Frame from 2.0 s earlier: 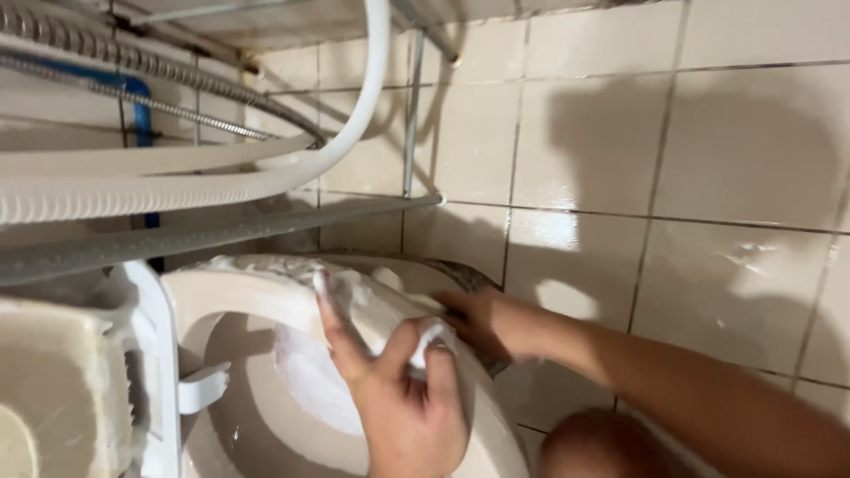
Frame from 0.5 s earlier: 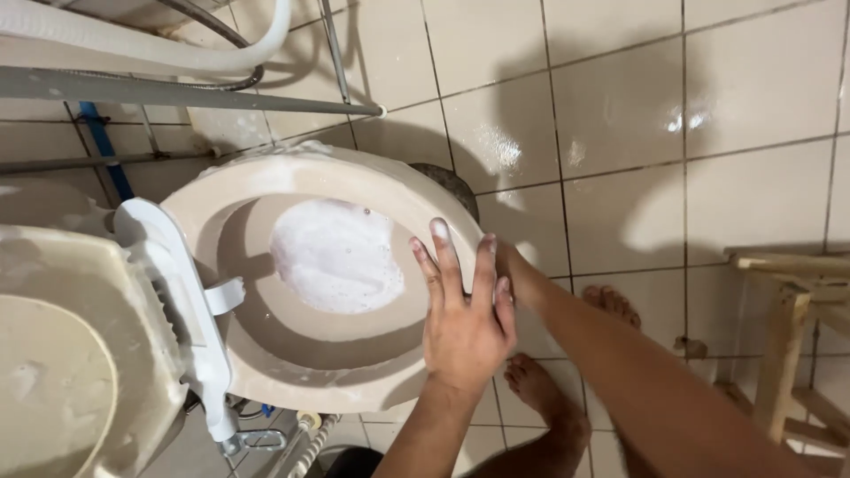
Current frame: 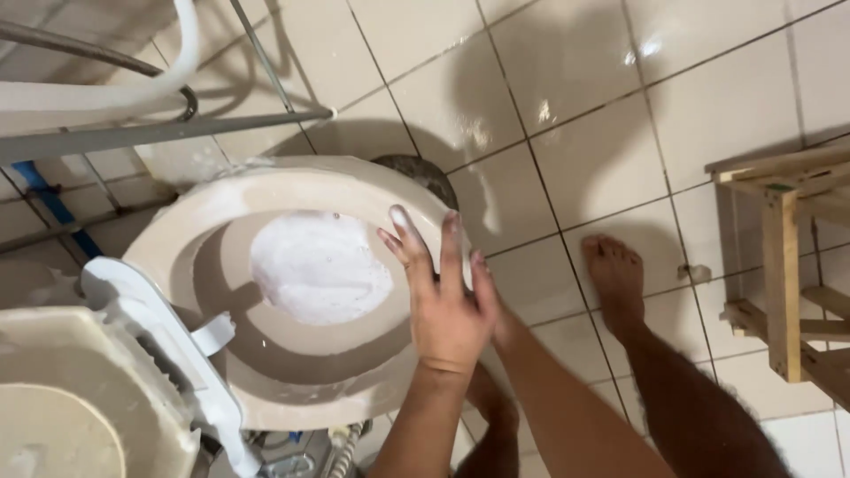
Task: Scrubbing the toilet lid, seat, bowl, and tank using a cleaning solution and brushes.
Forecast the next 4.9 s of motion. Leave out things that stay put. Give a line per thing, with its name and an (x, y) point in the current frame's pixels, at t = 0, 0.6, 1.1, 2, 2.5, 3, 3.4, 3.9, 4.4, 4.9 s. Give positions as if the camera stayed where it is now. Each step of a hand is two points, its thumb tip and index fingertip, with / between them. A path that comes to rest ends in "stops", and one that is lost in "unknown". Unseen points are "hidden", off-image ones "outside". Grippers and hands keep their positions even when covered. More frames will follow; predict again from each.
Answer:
small cream scrub brush with dark grip: hidden (516, 288) (537, 392) (269, 397) (196, 455) outside outside outside outside outside
left hand: (479, 255)/(455, 212) (395, 441)/(376, 395) (396, 457)/(363, 417) (274, 410)/(279, 397) (364, 441)/(373, 414) (402, 453)/(411, 432) (322, 408)/(323, 397) stops
right hand: (464, 293)/(457, 300) (517, 377)/(546, 311) outside/(576, 410) (353, 422)/(291, 392) outside/(208, 437) outside/(221, 471) outside/(259, 474) outside outside outside

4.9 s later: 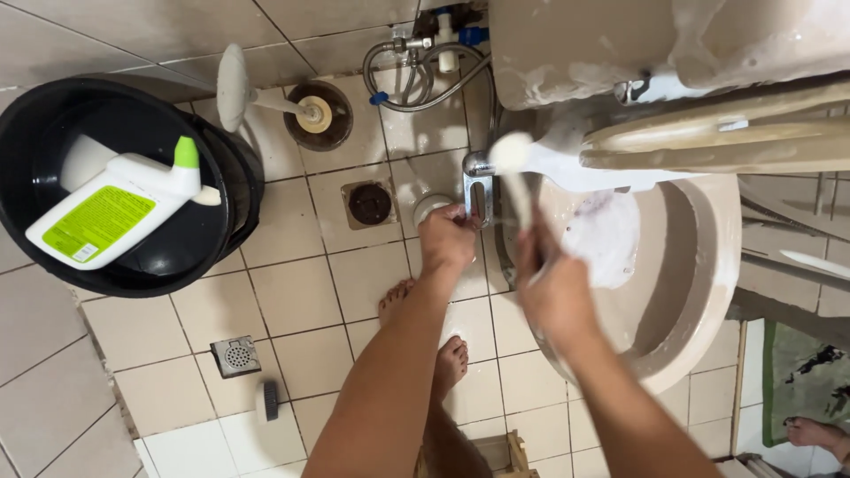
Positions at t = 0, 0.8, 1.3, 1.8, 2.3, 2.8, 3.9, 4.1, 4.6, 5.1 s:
small cream scrub brush with dark grip: (522, 202) (518, 218) (551, 224) (516, 229) (525, 240) (528, 250) (571, 212) (517, 254) (516, 239) (571, 204)
left hand: (474, 219)/(473, 217) (473, 221)/(471, 220) (476, 222)/(475, 222) (480, 222)/(475, 224) (475, 228)/(469, 225) (472, 224)/(476, 222) (502, 198)/(486, 192) (509, 174)/(497, 167) (507, 214)/(497, 204) (492, 220)/(490, 205)
right hand: (523, 241)/(536, 208) (522, 253)/(532, 223) (555, 263)/(563, 246) (534, 260)/(533, 226) (547, 273)/(541, 237) (544, 281)/(545, 245) (568, 245)/(580, 222) (527, 275)/(524, 255) (529, 253)/(512, 280) (575, 227)/(572, 216)

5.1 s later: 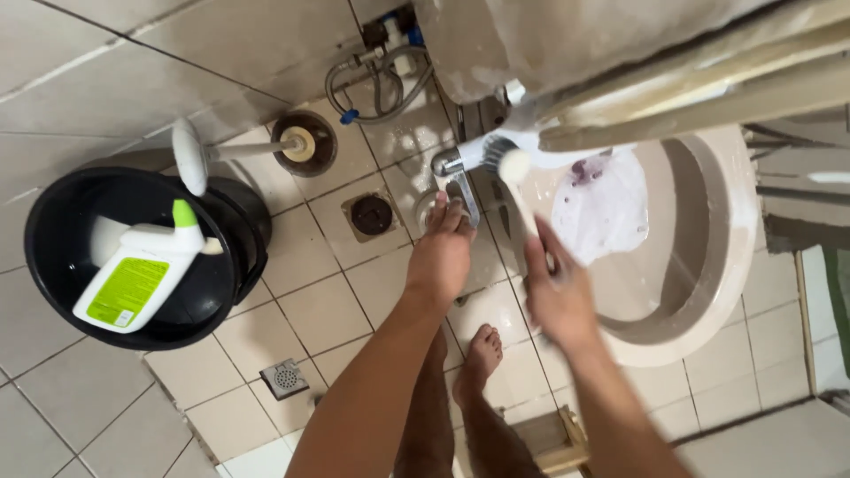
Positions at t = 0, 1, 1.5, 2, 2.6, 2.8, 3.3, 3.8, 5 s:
small cream scrub brush with dark grip: (529, 215) (542, 207) (524, 162) (535, 200) (548, 199) (623, 230) outside (799, 400) (573, 208)
cream toilet seat: (697, 104) (697, 104) (697, 104) (697, 104) (697, 104) (697, 104) (801, 176) (618, 257) (608, 280)
left hand: (467, 236)/(464, 221) (485, 217)/(430, 174) (477, 223)/(451, 199) (410, 316)/(396, 304) (423, 325)/(417, 314) (487, 302)/(474, 277) (846, 297)/outside (620, 395)/(631, 375) (592, 152)/(552, 134)
right hand: (534, 237)/(532, 225) (542, 229)/(548, 198) (532, 199)/(540, 168) (537, 229)/(545, 194) (561, 239)/(569, 202) (621, 262)/(631, 233) outside (795, 422)/(783, 427) (606, 249)/(612, 221)

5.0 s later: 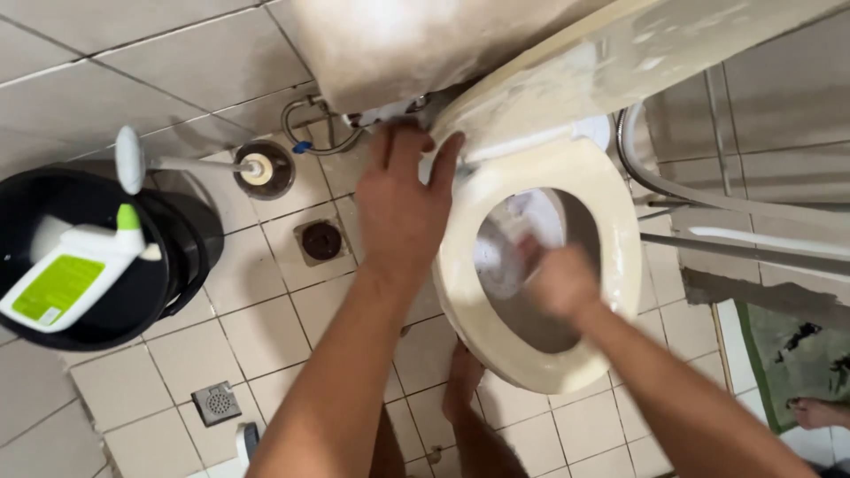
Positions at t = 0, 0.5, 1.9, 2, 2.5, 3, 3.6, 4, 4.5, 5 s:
small cream scrub brush with dark grip: (498, 219) (578, 173) (599, 98) (678, 102) (707, 100) (751, 34) (466, 172) (505, 188) (537, 181) (462, 205)
left hand: (468, 150)/(427, 132) (436, 111)/(429, 107) outside outside outside outside outside outside outside outside
right hand: (528, 257)/(535, 231) (576, 186)/(586, 182) (635, 172)/(551, 171) (682, 144)/(609, 149) (658, 156)/(582, 163) (661, 113)/(535, 129) (487, 183)/(451, 173) (529, 186)/(489, 185) (542, 190)/(526, 186) (464, 216)/(472, 218)

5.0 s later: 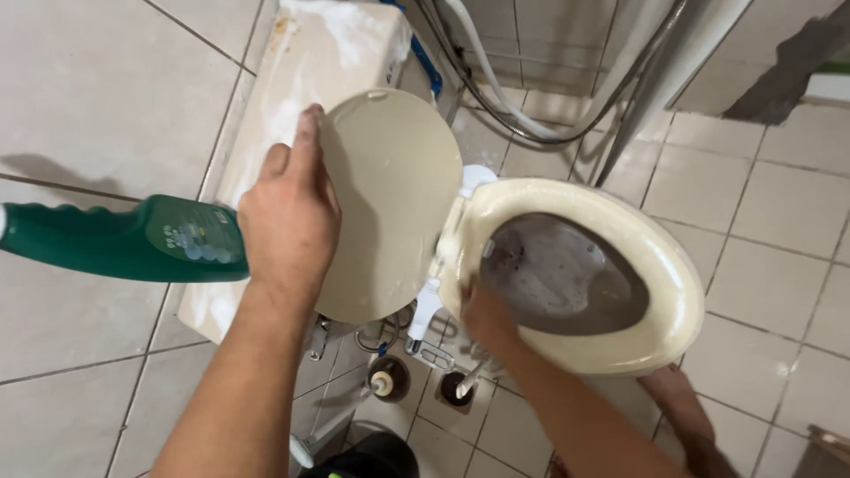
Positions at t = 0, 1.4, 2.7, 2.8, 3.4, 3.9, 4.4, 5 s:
small cream scrub brush with dark grip: (460, 279) (475, 223) (494, 300) (477, 348) (502, 245) (589, 220) (671, 250) (657, 257)
left hand: (318, 163)/(318, 105) (330, 158)/(321, 110) (339, 159)/(336, 111) (342, 157)/(338, 109) (338, 155)/(336, 107) (334, 154)/(329, 112) (328, 166)/(328, 124) (335, 180)/(330, 138)
right hand: (466, 284)/(475, 276) (471, 243)/(479, 244) (496, 309)/(503, 302) (485, 337)/(490, 327) (543, 229)/(552, 211) (599, 252)/(601, 226) (675, 249)/(672, 259) (669, 278)/(677, 257)

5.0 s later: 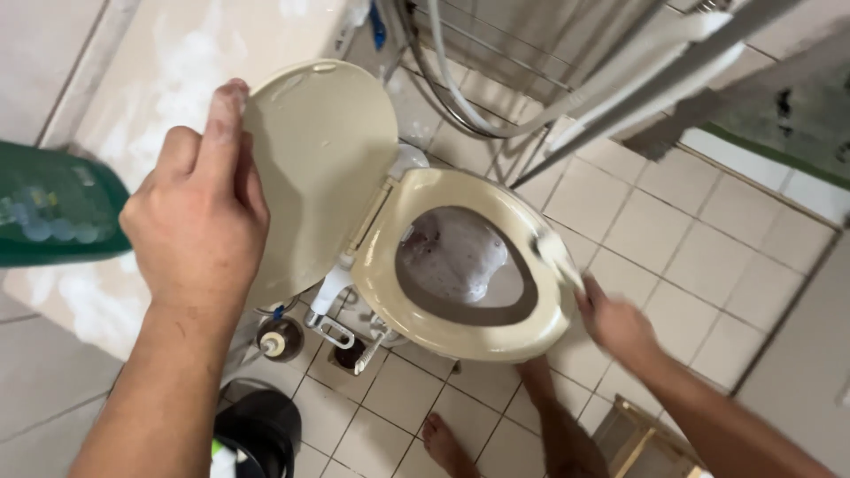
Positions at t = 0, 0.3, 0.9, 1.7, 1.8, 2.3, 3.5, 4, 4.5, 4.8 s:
small cream scrub brush with dark grip: (571, 272) (565, 258) (403, 293) (368, 279) (400, 308) (457, 359) (539, 322) (467, 420) (506, 360) (502, 353)
long white toilet brush: (371, 351) (371, 351) (371, 351) (371, 351) (371, 351) (371, 351) (387, 372) (446, 378) (511, 336) (533, 285)
left hand: (239, 140)/(238, 82) (229, 167)/(228, 105) (179, 299)/(119, 269) (473, 456)/(463, 446) (472, 448)/(462, 438) (453, 431)/(442, 421) (388, 395)/(386, 400) (552, 434)/(554, 422) (525, 375)/(547, 375) (514, 376)/(508, 379)
right hand: (578, 295)/(587, 275) (573, 287)/(580, 260) (440, 306)/(425, 281) (406, 280)/(409, 274) (437, 308)/(433, 298) (468, 351)/(443, 331) (563, 335)/(552, 314) (486, 431)/(501, 430) (567, 387)/(578, 378) (606, 330)/(611, 327)

